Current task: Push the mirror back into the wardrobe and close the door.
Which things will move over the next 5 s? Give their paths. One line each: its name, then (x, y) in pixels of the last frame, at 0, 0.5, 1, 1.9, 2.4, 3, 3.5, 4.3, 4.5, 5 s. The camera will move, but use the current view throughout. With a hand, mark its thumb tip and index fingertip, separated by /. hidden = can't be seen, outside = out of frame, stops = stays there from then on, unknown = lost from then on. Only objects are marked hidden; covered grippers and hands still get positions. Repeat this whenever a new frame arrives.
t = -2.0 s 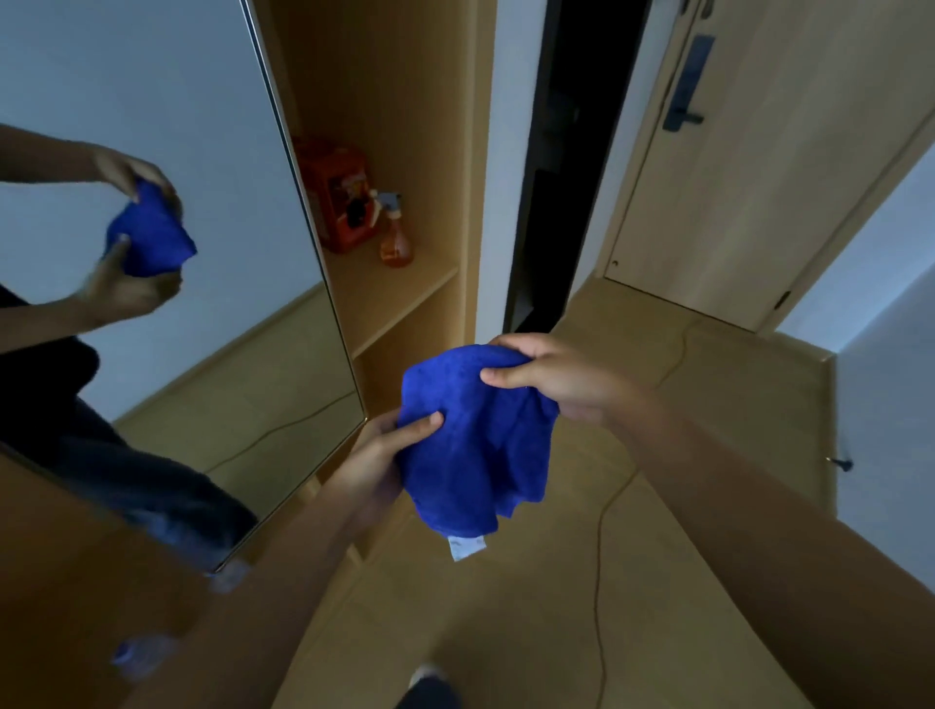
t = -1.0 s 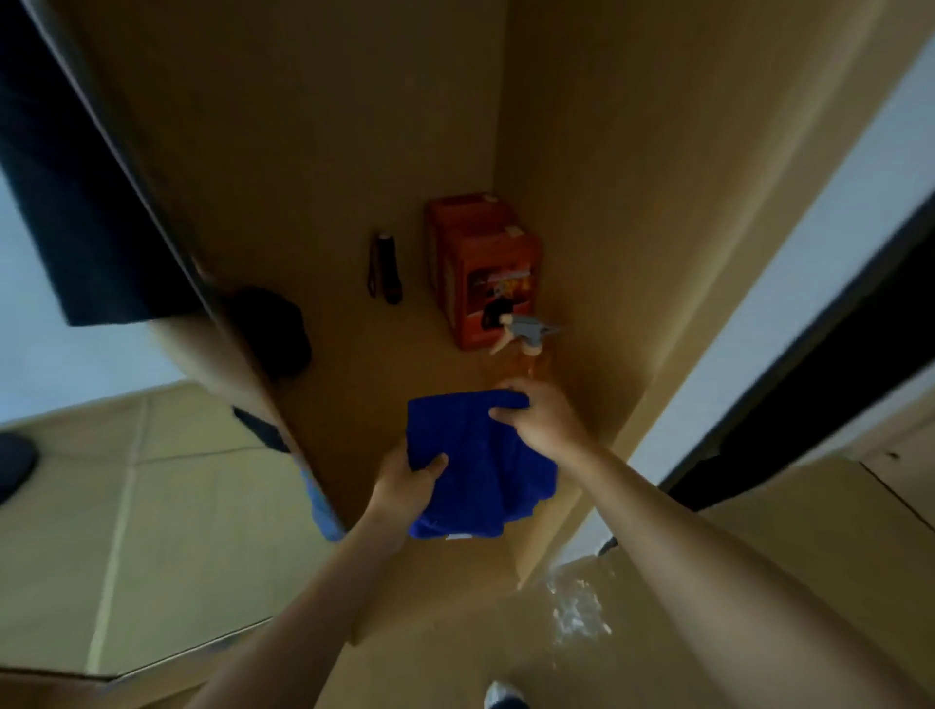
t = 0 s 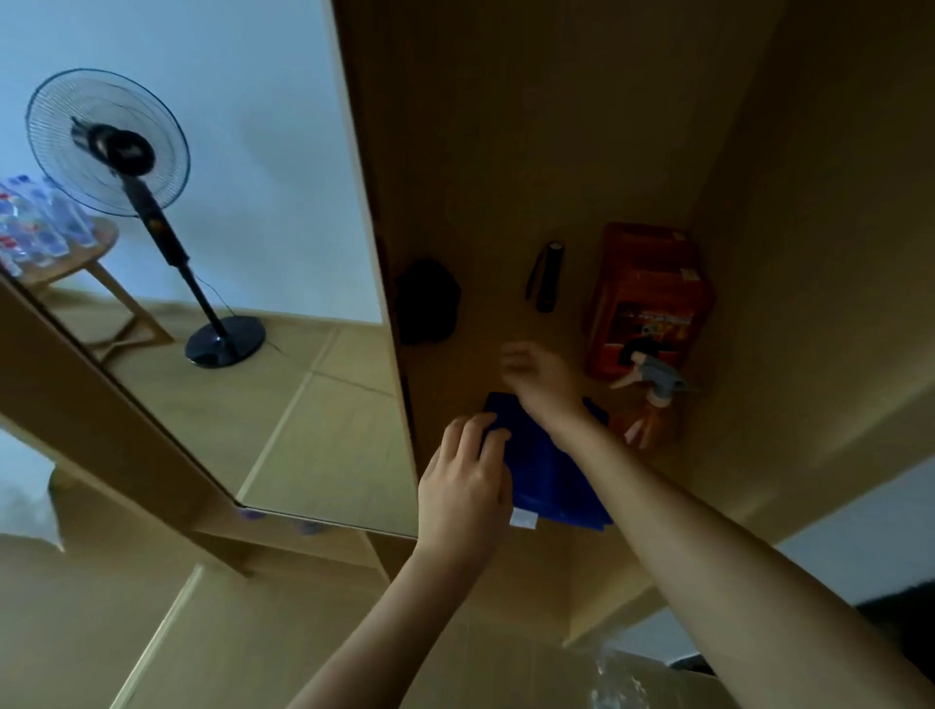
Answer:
tall metal-framed mirror: (226, 256) (226, 256) (145, 164) (120, 234) (114, 227) (104, 236) (106, 209) (148, 169) (153, 162) (174, 141)
left hand: (496, 455)/(500, 435) (451, 427)/(436, 378) (441, 390)/(372, 345) (246, 436)/(116, 364) (258, 394)/(129, 332) (208, 394)/(79, 329) (173, 375)/(17, 302) (195, 295)/(77, 216) (197, 287)/(87, 205) (215, 273)/(126, 189)
right hand: (503, 369)/(497, 349) (399, 179)/(378, 178) (311, 261)/(307, 235) unknown

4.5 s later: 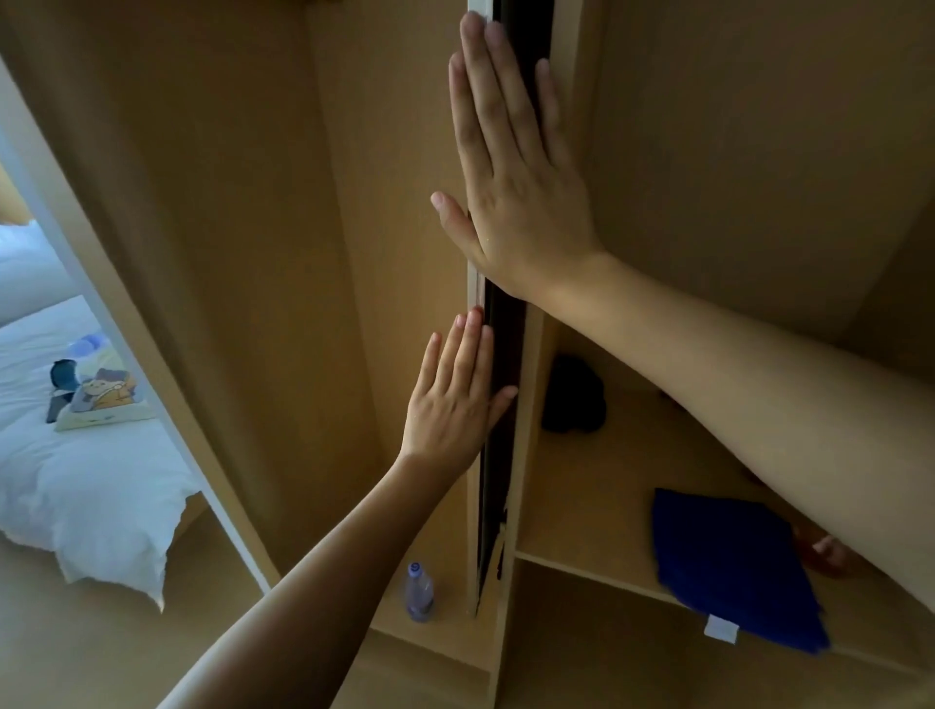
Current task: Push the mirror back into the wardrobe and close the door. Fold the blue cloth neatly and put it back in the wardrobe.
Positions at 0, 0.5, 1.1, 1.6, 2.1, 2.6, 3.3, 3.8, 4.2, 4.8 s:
blue cloth: (733, 564) (733, 564) (733, 564) (733, 564) (733, 564) (733, 564) (712, 561) (712, 555) (638, 533) (436, 489)
tall metal-framed mirror: (478, 285) (506, 273) (516, 279) (545, 285) stops
left hand: (513, 382)/(482, 322) (516, 371)/(486, 308) (505, 381)/(477, 318) (642, 520)/(637, 463) (742, 550)/(710, 504) (725, 553)/(697, 529) (695, 529)/(669, 522) (696, 535)/(675, 510) (617, 537)/(578, 501) (401, 472)/(379, 420)
right hand: (438, 162)/(468, 46) (451, 161)/(481, 51) (478, 219)/(492, 122) (713, 501)/(722, 444) (767, 549)/(760, 522) (742, 551)/(737, 531) (726, 525)/(757, 538) (734, 545)/(751, 531) (658, 523)/(679, 474) (474, 477)/(472, 435)

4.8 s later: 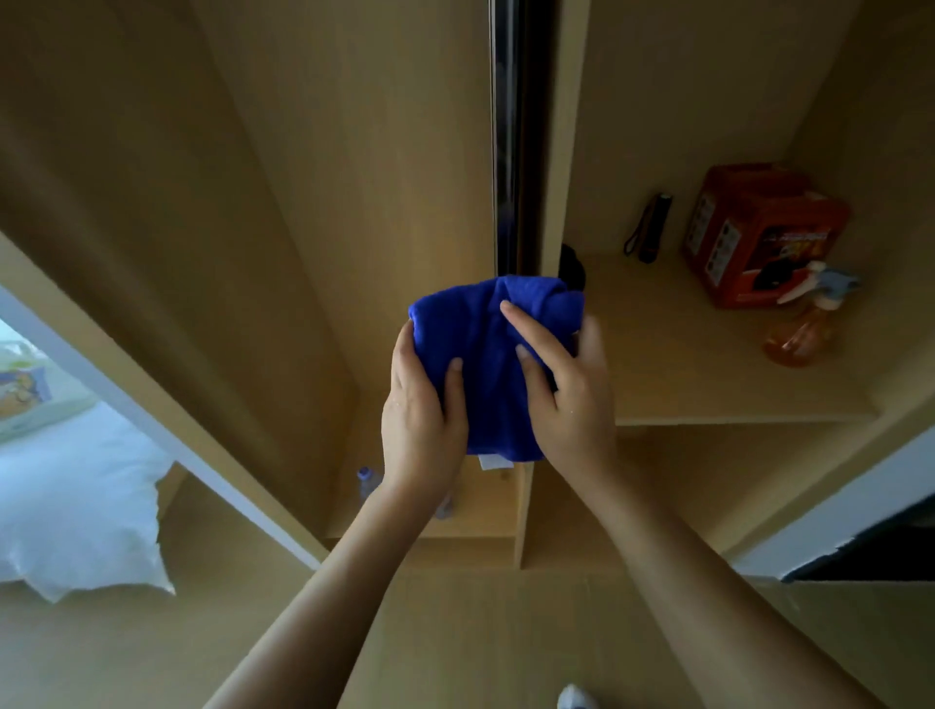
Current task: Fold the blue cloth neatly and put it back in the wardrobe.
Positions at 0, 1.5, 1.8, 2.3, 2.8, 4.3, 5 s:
blue cloth: (494, 365) outside outside outside outside (541, 25) (526, 285)

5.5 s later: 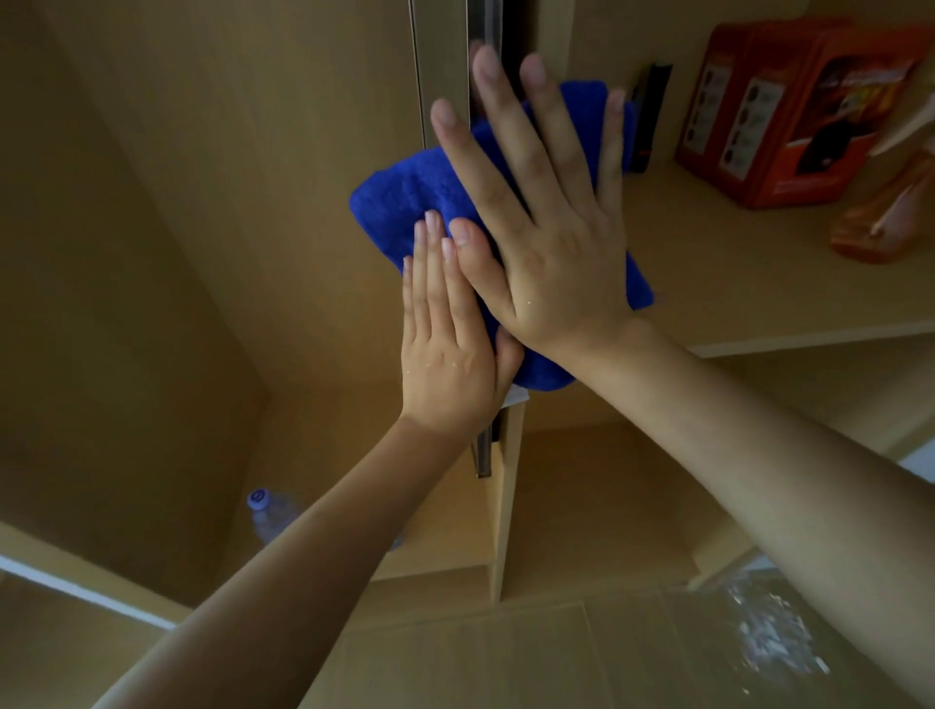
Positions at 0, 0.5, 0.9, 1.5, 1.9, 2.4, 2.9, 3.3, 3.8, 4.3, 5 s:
blue cloth: (500, 234) (508, 344) (516, 397) (552, 94) hidden hidden hidden hidden hidden hidden (912, 208)
left hand: (496, 288)/(439, 234) (503, 384)/(458, 341) (517, 428)/(462, 398) (527, 188)/(445, 80) unknown
right hand: (456, 191)/(451, 95) (464, 330)/(460, 265) (468, 389)/(460, 341) (471, 17)/outside unknown

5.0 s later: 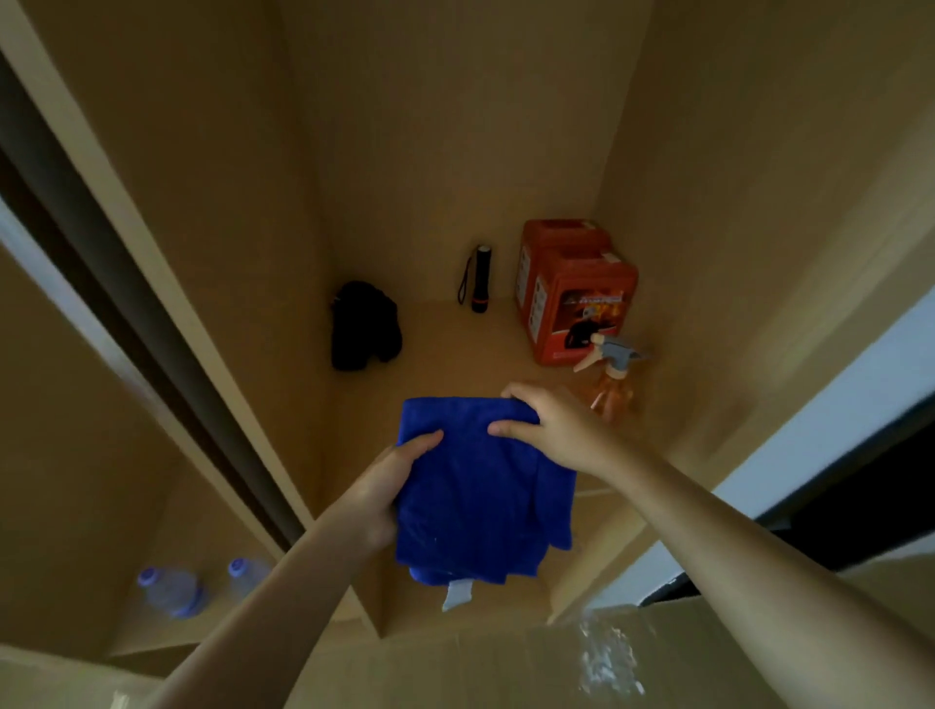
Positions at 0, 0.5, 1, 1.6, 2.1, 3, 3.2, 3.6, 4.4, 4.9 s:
blue cloth: (482, 487) (469, 448) (471, 445) (473, 450) (480, 439) (476, 243) (485, 346) (475, 444) (503, 400) (546, 476)
left hand: (453, 431)/(456, 441) (436, 406)/(425, 406) (424, 452)/(413, 455) (489, 493)/(483, 492) (440, 426)/(451, 446) (304, 216)/(276, 214) (324, 347)/(339, 333) (328, 509)/(335, 500) (331, 331)/(316, 360) (293, 350)/(290, 388)
right hand: (486, 421)/(501, 421) (480, 396)/(483, 390) (477, 497)/(474, 441) (514, 470)/(528, 468) (520, 437)/(521, 433) (623, 212)/(614, 212) (606, 321)/(601, 320) (608, 461)/(600, 460) (666, 323)/(659, 312) (713, 285)/(679, 281)

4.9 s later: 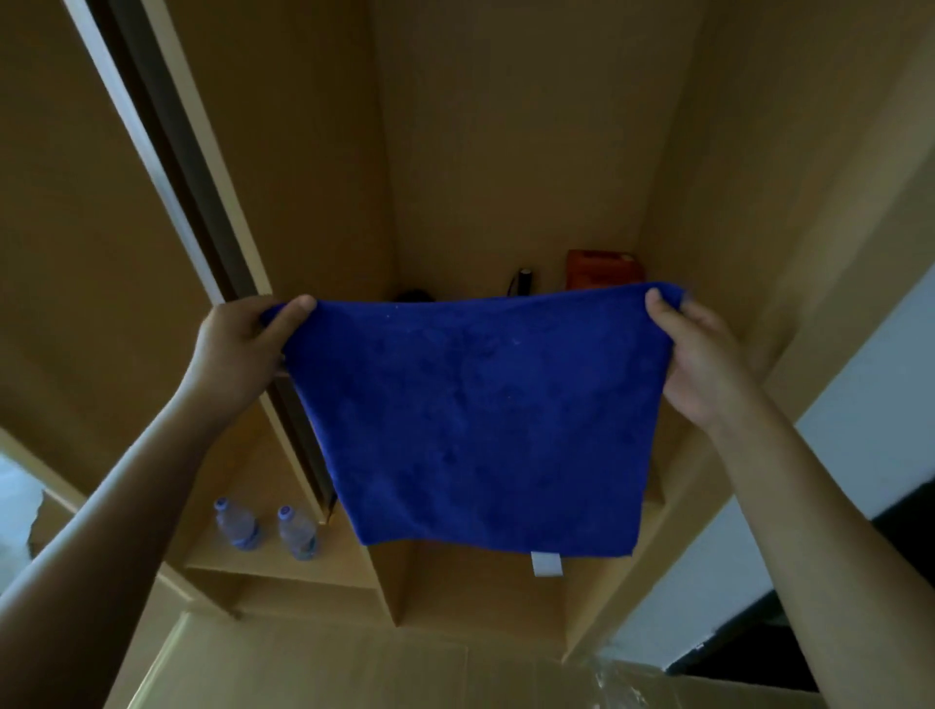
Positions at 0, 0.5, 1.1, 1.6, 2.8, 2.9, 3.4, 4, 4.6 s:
blue cloth: (482, 421) (473, 438) (476, 414) (479, 425) (478, 275) (478, 275) (462, 451) (460, 484) (461, 464)
left hand: (312, 294)/(312, 325) (395, 298)/(394, 346) (480, 271)/(499, 321) (436, 346)/(454, 360) (432, 217)/(438, 207) (428, 239)/(432, 225) (395, 517)/(421, 505) (367, 594)/(398, 562) (384, 532)/(403, 519)
right hand: (644, 291)/(623, 287) (550, 308)/(536, 314) (489, 341)/(482, 310) (518, 316)/(503, 301) (539, 217)/(532, 211) (535, 239)/(529, 229) (506, 540)/(478, 510) (505, 583)/(480, 566) (512, 554)/(493, 529)

